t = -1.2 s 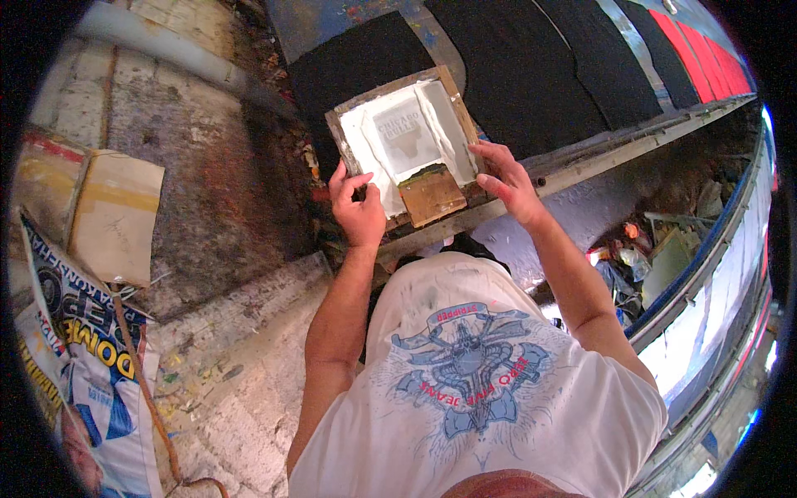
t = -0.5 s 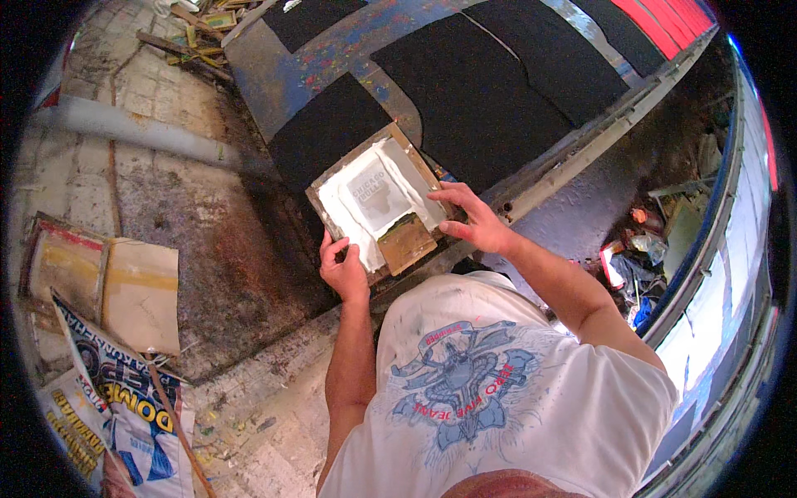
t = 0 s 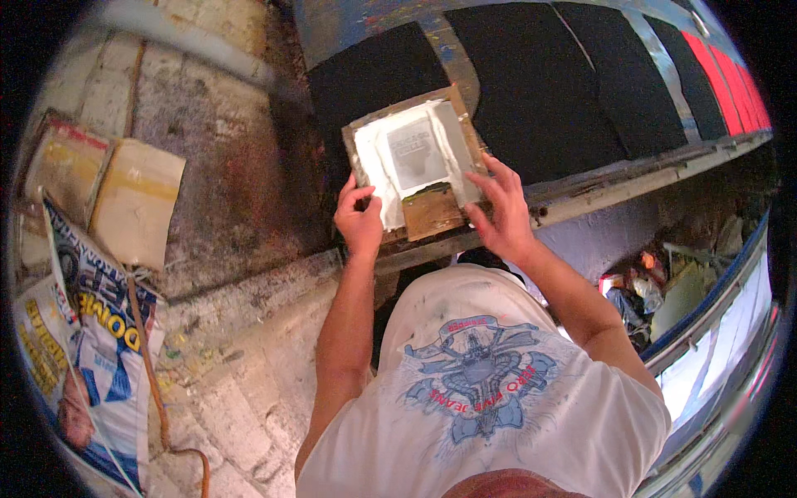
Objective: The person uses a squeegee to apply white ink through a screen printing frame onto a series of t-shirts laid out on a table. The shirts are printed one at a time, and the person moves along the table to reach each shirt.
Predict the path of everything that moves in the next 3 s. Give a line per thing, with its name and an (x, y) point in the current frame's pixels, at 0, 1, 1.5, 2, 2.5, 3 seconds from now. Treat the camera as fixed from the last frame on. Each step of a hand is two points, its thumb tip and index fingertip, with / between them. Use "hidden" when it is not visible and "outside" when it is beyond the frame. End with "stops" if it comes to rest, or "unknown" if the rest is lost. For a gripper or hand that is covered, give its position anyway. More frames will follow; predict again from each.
small wooden squeegee: (432, 212) (422, 192) (400, 131) (426, 200) (408, 150) (431, 209)
right hand: (466, 212)/(465, 179) (444, 208)/(417, 190) (426, 135)/(398, 125) (451, 211)/(419, 200) (434, 160)/(401, 151) (444, 233)/(422, 214)

